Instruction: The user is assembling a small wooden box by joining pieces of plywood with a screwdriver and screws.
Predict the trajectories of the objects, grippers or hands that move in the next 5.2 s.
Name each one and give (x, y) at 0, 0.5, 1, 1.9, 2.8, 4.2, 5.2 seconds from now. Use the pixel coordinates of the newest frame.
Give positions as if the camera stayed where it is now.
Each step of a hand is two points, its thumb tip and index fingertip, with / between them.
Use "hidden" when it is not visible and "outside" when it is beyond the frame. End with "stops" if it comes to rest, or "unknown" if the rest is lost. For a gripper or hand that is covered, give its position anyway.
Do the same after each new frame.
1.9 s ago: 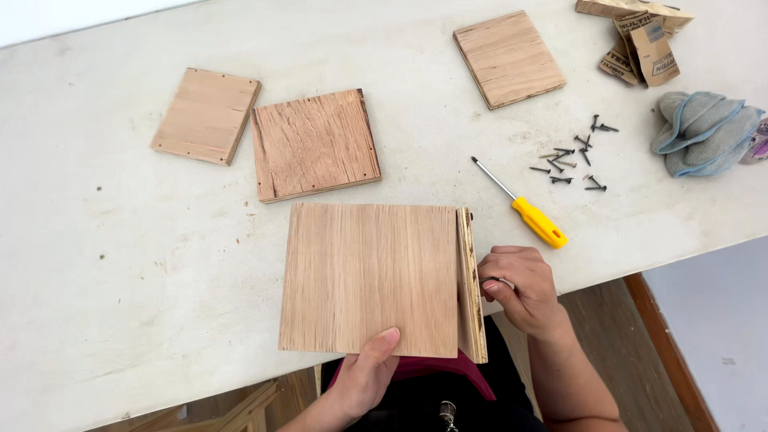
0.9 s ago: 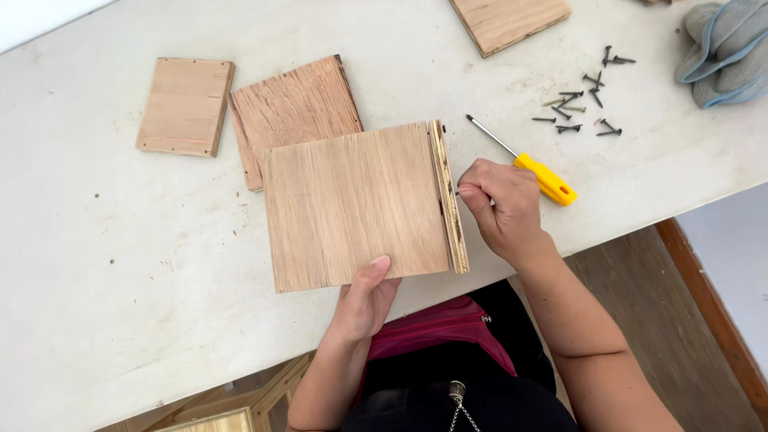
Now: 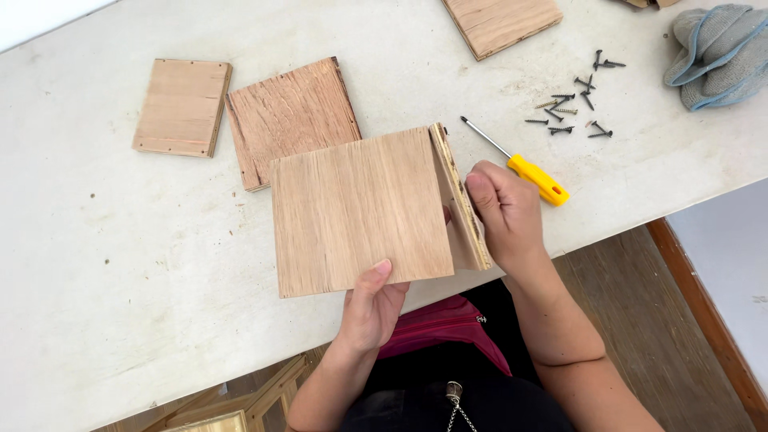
plywood panel with drilled holes: (460, 199) (458, 198) (460, 196) (454, 200) (454, 197) (451, 195) (444, 193)
yellow-handled screwdriver: (517, 164) (517, 164) (517, 164) (517, 164) (517, 164) (517, 164) (556, 122)
black screw: (445, 130) (446, 129) (445, 129) (445, 131) (438, 129) (436, 128) (429, 126)
left hand: (388, 267)/(375, 223) (402, 272)/(389, 235) (409, 267)/(395, 224) (395, 268)/(384, 222) (406, 268)/(389, 228) (393, 264)/(375, 220) (385, 259)/(391, 223)
right hand: (476, 172)/(474, 209) (474, 178)/(465, 202) (477, 171)/(461, 199) (468, 181)/(459, 203) (465, 181)/(456, 201) (456, 194)/(465, 190) (593, 109)/(602, 101)

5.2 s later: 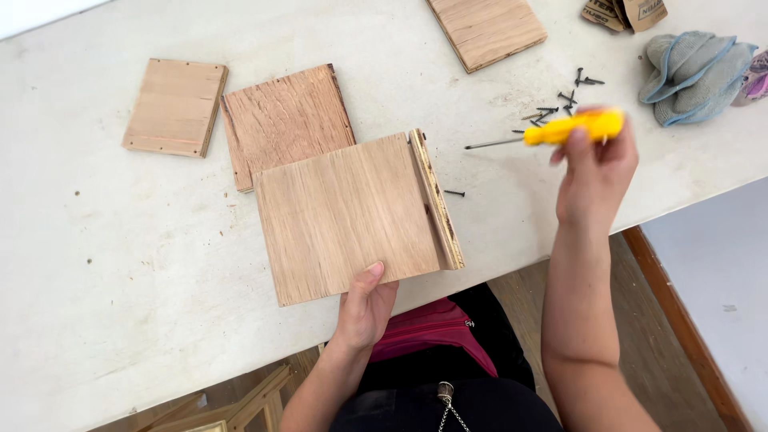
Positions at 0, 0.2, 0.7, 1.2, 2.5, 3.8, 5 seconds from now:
yellow-handled screwdriver: (544, 134) (540, 92) (529, 92) (524, 95) (525, 94) (525, 108) (521, 107)
left hand: (378, 264)/(384, 229) (376, 265)/(370, 224) (372, 268)/(370, 227) (370, 268)/(367, 228) (372, 257)/(379, 203) (368, 256)/(379, 198) (357, 254)/(371, 196)
right hand: (577, 123)/(585, 116) (618, 64)/(594, 40) (602, 71)/(587, 42) (595, 70)/(580, 47) (587, 75)/(591, 38) (616, 73)/(598, 67) (587, 84)/(590, 67)

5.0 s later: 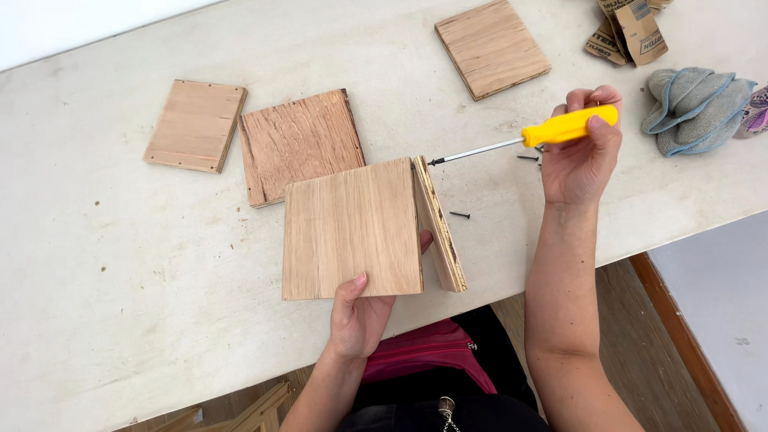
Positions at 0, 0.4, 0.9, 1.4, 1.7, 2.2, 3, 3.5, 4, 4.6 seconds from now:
plain light plywood panel: (352, 232) (354, 229) (352, 230) (381, 234) (344, 248) (334, 268) stops
plywood panel with drilled holes: (439, 226) (441, 225) (453, 223) (492, 228) (475, 241) (470, 246) (416, 233) (406, 220) (413, 228) (412, 231)
yellow-handled screwdriver: (528, 137) (530, 129) (547, 129) (493, 114) (502, 110) (500, 109) (463, 132) (509, 183) (501, 184) (501, 184)
black screw: (430, 163) (433, 164) (452, 159) (501, 160) (512, 179) (507, 180) (434, 173) (415, 159) (421, 168) (419, 171)
left hand: (366, 273)/(381, 217) (362, 269)/(387, 217) (363, 270)/(382, 215) (391, 270)/(417, 224) (363, 283)/(371, 237) (354, 292)/(377, 268) (437, 286)/(431, 244) (419, 260)/(398, 219) (425, 270)/(400, 231) (424, 273)/(397, 234)
right hand: (591, 117)/(594, 101) (599, 110)/(598, 92) (623, 111)/(611, 89) (520, 149)/(488, 147) (518, 154)/(495, 143) (518, 151)/(491, 141) (504, 163)/(504, 140) (545, 202)/(551, 183) (453, 218)/(456, 207) (506, 138)/(495, 145)

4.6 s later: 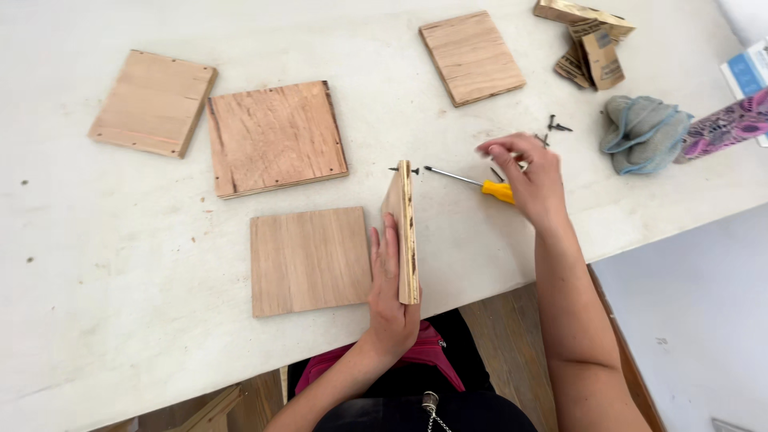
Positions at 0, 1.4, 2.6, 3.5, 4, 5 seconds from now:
plywood panel with drilled holes: (402, 232) (406, 229) (398, 229) (396, 230) (397, 229) (384, 233)
right hand: (492, 145)/(481, 151) (424, 160)/(439, 180) (415, 166)/(420, 164) (409, 168)/(412, 165) (406, 157)/(407, 181) (440, 206)/(411, 155)

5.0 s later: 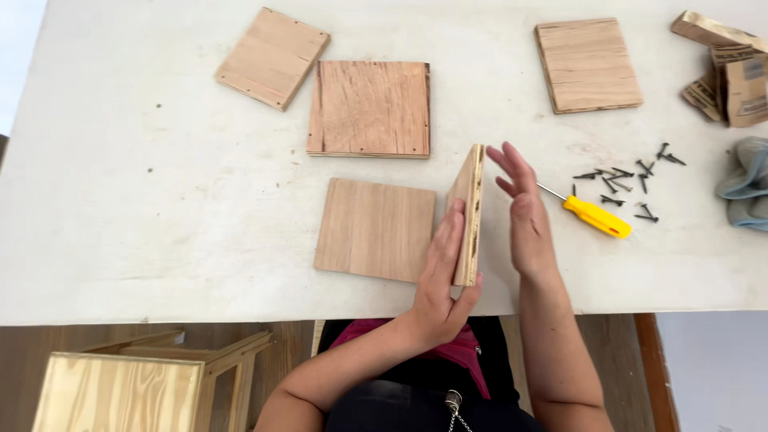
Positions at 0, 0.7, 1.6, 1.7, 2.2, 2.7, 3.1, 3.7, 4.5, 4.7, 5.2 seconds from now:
plain light plywood panel: (376, 230) (376, 224) (328, 218) (334, 221) (342, 210) (340, 212) (340, 211) (340, 209) (351, 212) (353, 210) (358, 216)
plywood panel with drilled holes: (466, 215) (488, 264) (453, 236) (449, 211) (454, 209) (455, 246) (447, 260) (451, 249) (463, 243) (467, 241) (470, 254)
left hand: (480, 270)/(458, 214) (348, 252)/(349, 167) (318, 251)/(309, 211) (329, 250)/(315, 214) (351, 269)/(364, 255) (336, 244)/(359, 266) (363, 235)/(376, 254) (376, 221)/(384, 245) (388, 252)/(401, 253) (410, 312)/(416, 259) (430, 319)/(419, 263)
right hand: (531, 201)/(507, 148) (557, 212)/(509, 202) (484, 241)/(520, 205) (452, 209)/(502, 180) (409, 205)/(446, 184) (405, 273)/(438, 248) (392, 292)/(423, 267) (407, 281)/(433, 250) (420, 280)/(443, 246) (425, 280)/(447, 246) (421, 289)/(448, 258)

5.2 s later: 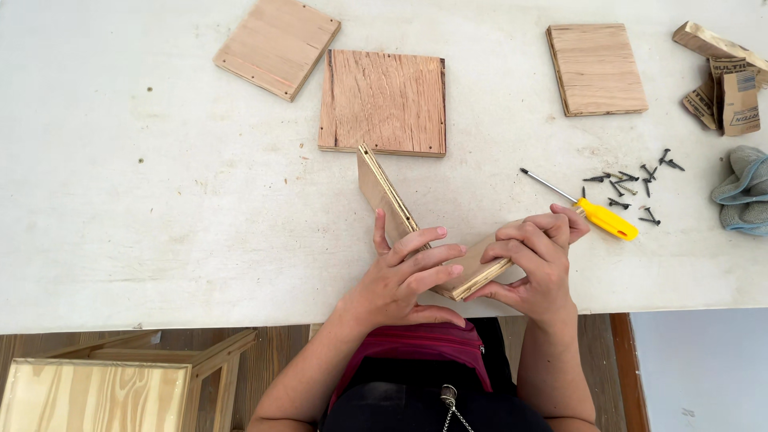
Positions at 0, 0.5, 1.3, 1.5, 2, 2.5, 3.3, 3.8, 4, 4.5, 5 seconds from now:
plain light plywood panel: (397, 216) (394, 216) (404, 213) (404, 212) (402, 214) (402, 217) (396, 220) (401, 220) (385, 237) (398, 262) (411, 262)
plywood panel with drilled holes: (511, 257) (504, 255) (512, 243) (508, 240) (506, 238) (506, 241) (509, 243) (504, 245) (504, 230) (490, 204) (500, 199)
black screw: hidden hidden hidden hidden (617, 182) (470, 300) (459, 301) (478, 309) (494, 297) (506, 276) (511, 275)
left hand: (469, 323)/(465, 266) (442, 305)/(454, 292) (452, 293)/(450, 288) (453, 295)/(449, 290) (465, 298)/(444, 291) (461, 316)/(447, 293) (442, 287)/(454, 290) (442, 290)/(449, 257) (454, 286)/(453, 259) (482, 266)/(471, 262) (467, 262)/(489, 270)
right hand: (460, 292)/(485, 259) (453, 294)/(477, 260) (615, 173)/(618, 170) (607, 179)/(615, 173) (619, 185)/(628, 184) (476, 309)/(482, 310) (461, 307)/(469, 310) (466, 303)/(481, 303) (479, 292)/(497, 289) (497, 279)/(508, 270) (500, 275)/(513, 271)

